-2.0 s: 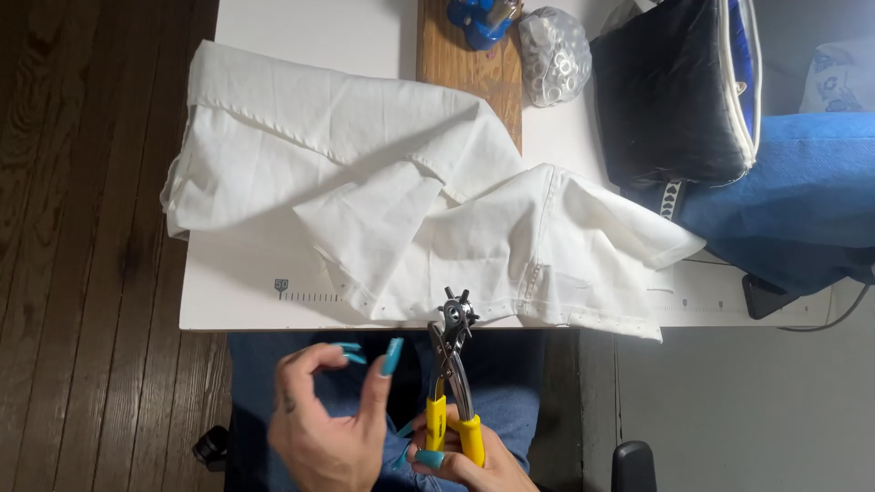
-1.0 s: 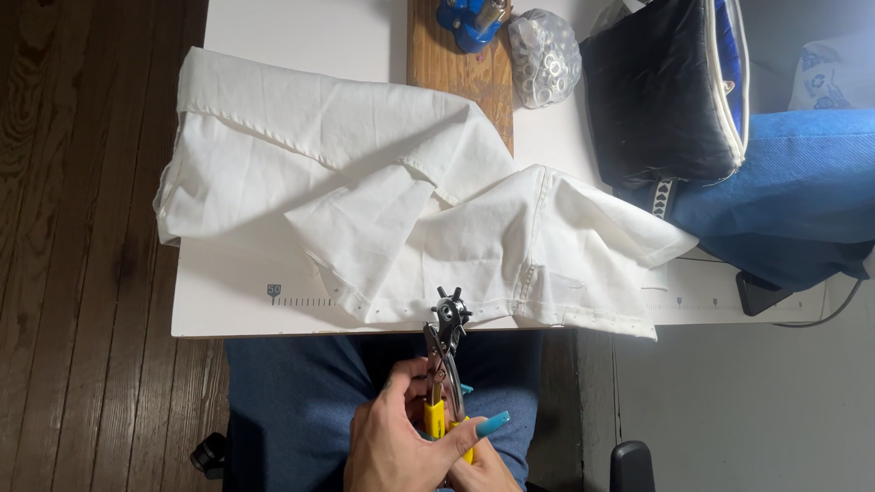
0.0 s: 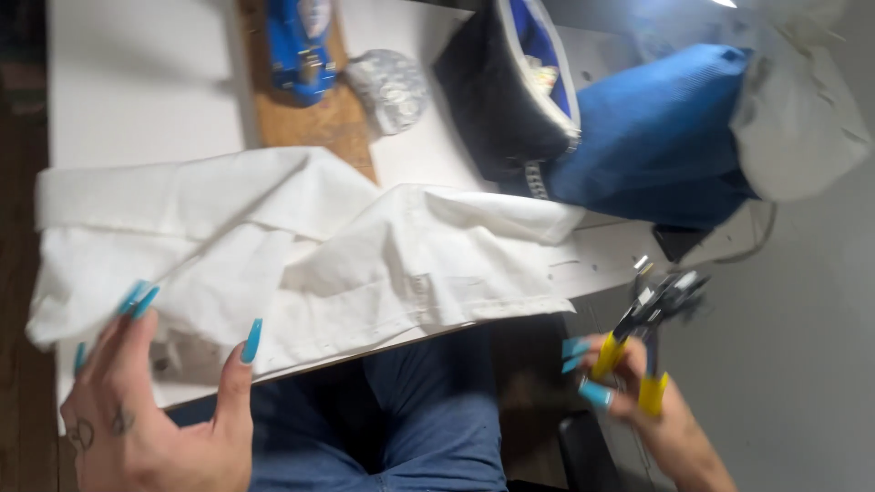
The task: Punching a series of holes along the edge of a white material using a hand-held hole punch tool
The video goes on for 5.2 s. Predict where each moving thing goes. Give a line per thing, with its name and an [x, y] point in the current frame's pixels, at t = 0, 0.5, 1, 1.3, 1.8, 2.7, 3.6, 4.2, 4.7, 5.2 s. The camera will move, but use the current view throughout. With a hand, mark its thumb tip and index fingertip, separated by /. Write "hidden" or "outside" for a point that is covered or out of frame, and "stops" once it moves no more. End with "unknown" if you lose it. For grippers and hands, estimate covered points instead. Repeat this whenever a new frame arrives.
yellow-handled rotary hole punch: [643, 331] [613, 280] [575, 348] [621, 289] [671, 284] [488, 355] [463, 357] [454, 349] [458, 355] [458, 359]
white fabric garment: [301, 262] [321, 256] [354, 248] [359, 274] [353, 234] [328, 235] stops
left hand: [229, 343]/[143, 315] [229, 264]/[197, 270] [172, 227]/[126, 190] [177, 340]/[122, 286] [215, 285]/[146, 238] [338, 291]/[347, 280] [450, 379]/[430, 347] [479, 371]/[462, 373] [482, 368]/[464, 368] [486, 378]/[463, 378]
right hand: [612, 400]/[591, 359] [576, 327]/[564, 299] [576, 365]/[573, 331] [638, 327]/[624, 291] [671, 319]/[669, 274] [484, 410]/[470, 402] [460, 407]/[453, 388] [447, 444]/[443, 390] [462, 396]/[454, 386] [461, 412]/[453, 404]

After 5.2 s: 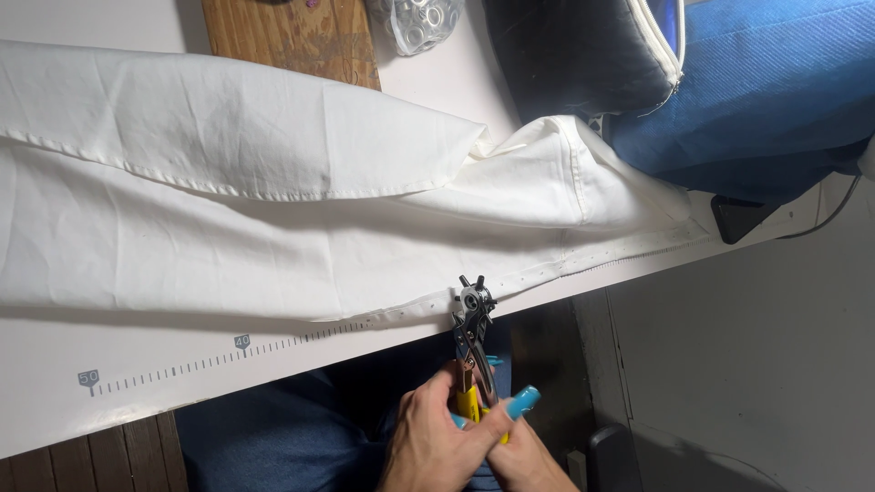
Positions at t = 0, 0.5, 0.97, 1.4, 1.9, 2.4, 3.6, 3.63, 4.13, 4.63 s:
yellow-handled rotary hole punch: [476, 364] [478, 375] [477, 368] [474, 377] [458, 375] [455, 374] [453, 374] [454, 375] [447, 388] [532, 348]
left hand: [514, 406]/[483, 393] [505, 402]/[482, 401] [509, 396]/[471, 410] [374, 399]/[366, 393] [358, 323]/[373, 284] [360, 335]/[370, 281] [398, 458]/[347, 472] [417, 448]/[366, 454] [478, 440]/[434, 408] [384, 345]/[378, 301]
right hand: [474, 421]/[464, 407] [455, 457]/[452, 434] [459, 464]/[444, 437] [452, 464]/[431, 425] [442, 454]/[421, 430] [442, 454]/[421, 437] [416, 445]/[422, 434] [418, 446]/[425, 437] [418, 461]/[414, 438] [521, 412]/[484, 388]

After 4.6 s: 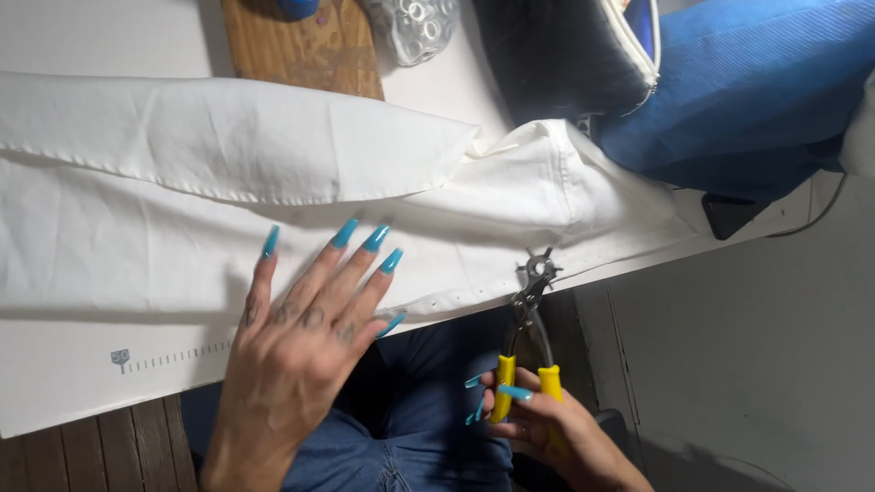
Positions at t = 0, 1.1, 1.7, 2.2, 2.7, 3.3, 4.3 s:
yellow-handled rotary hole punch: [529, 339] [618, 290] [675, 260] [693, 263] [678, 273] [684, 268] [703, 284]
white fabric garment: [328, 208] [316, 244] [328, 198] [334, 229] [339, 259] [338, 242] [366, 210]
left hand: [388, 327]/[382, 286] [8, 347]/outside outside unknown
right hand: [519, 399]/[484, 379] [614, 335]/[588, 345] [668, 290]/[643, 288] [687, 299]/[657, 303] [677, 314]/[650, 323] [680, 306]/[654, 314] [717, 326]/[702, 332]

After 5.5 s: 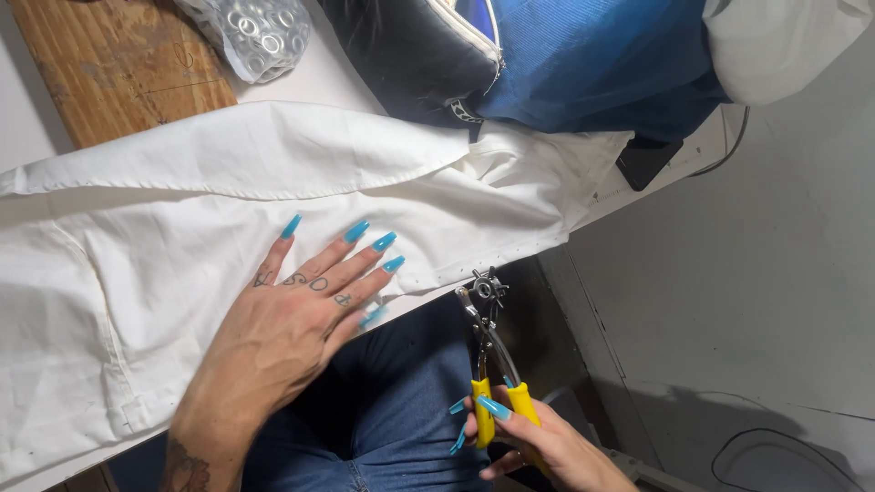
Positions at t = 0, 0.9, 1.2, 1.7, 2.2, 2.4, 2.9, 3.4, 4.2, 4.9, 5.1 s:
yellow-handled rotary hole punch: [491, 359] [477, 361] [464, 352] [469, 344] [469, 342] [467, 342] [469, 342] [460, 348] [476, 342] [456, 359] [458, 360]
left hand: [361, 318]/[391, 274] [365, 296]/[387, 261] [366, 296]/[384, 264] [346, 307]/[380, 269] [345, 305]/[378, 269] [346, 304]/[377, 268] [356, 308]/[380, 273] [467, 386]/[444, 353] [395, 365]/[378, 351] [325, 337]/[339, 303] [318, 332]/[340, 300]
right hand: [497, 410]/[464, 404] [483, 417]/[444, 410] [470, 407]/[441, 401] [471, 395]/[450, 390] [468, 397]/[448, 393] [467, 397]/[449, 394] [458, 392]/[448, 396] [434, 414]/[439, 414] [463, 403]/[440, 383] [444, 419]/[433, 407] [451, 417]/[433, 408]

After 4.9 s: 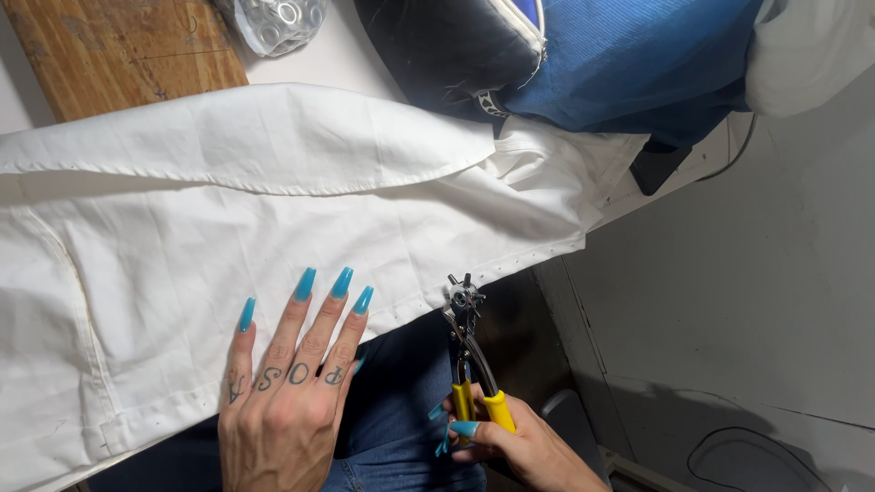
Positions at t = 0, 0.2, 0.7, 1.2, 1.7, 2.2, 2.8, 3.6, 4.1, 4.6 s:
yellow-handled rotary hole punch: [470, 364] [471, 364] [470, 362] [470, 363] [470, 360] [468, 357] [468, 343] [455, 356] [454, 356] [447, 354]
left hand: [343, 342]/[360, 307] [338, 338]/[363, 303] [339, 339]/[361, 304] [334, 340]/[360, 301] [340, 343]/[360, 305] [340, 345]/[360, 302] [344, 361]/[352, 301] [319, 358]/[344, 296] stops
right hand: [458, 426]/[445, 413] [465, 424]/[444, 413] [462, 420]/[443, 410] [461, 421]/[441, 412] [461, 419]/[460, 421] [447, 419]/[465, 426] [451, 406]/[460, 411] [449, 429]/[430, 427] [452, 424]/[429, 422] [415, 413]/[445, 426]

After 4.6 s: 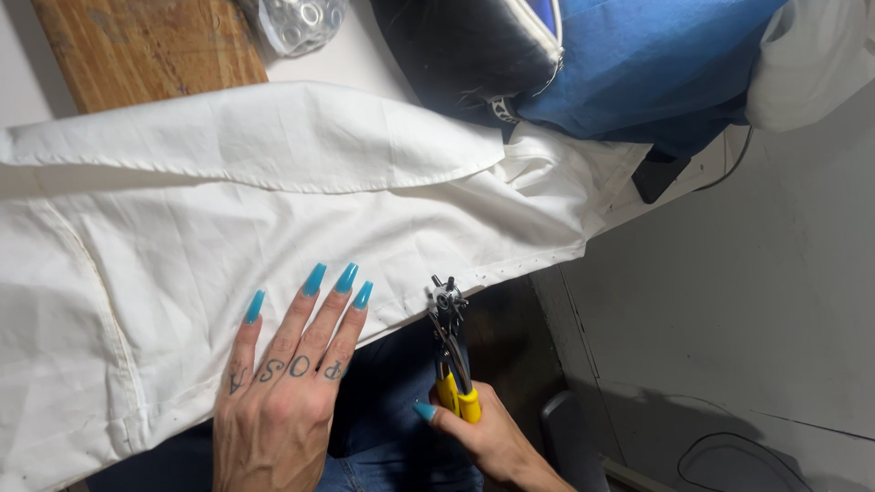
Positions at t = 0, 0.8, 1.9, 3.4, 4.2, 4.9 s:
yellow-handled rotary hole punch: [453, 351] [432, 372] [435, 370] [434, 386] [420, 378] [425, 377]
white fabric garment: [290, 239] [290, 239] [290, 239] [252, 254] [242, 255] [244, 252]
left hand: [333, 349]/[361, 290] [316, 361]/[342, 298] [395, 449]/[364, 434] [262, 365]/[330, 391] [231, 372]/[332, 391] [234, 371]/[336, 387]
right hand: [420, 409]/[450, 421] [423, 450]/[403, 436] [420, 427]/[436, 432] [424, 456]/[407, 421] [425, 451]/[408, 419] [419, 442]/[418, 431]

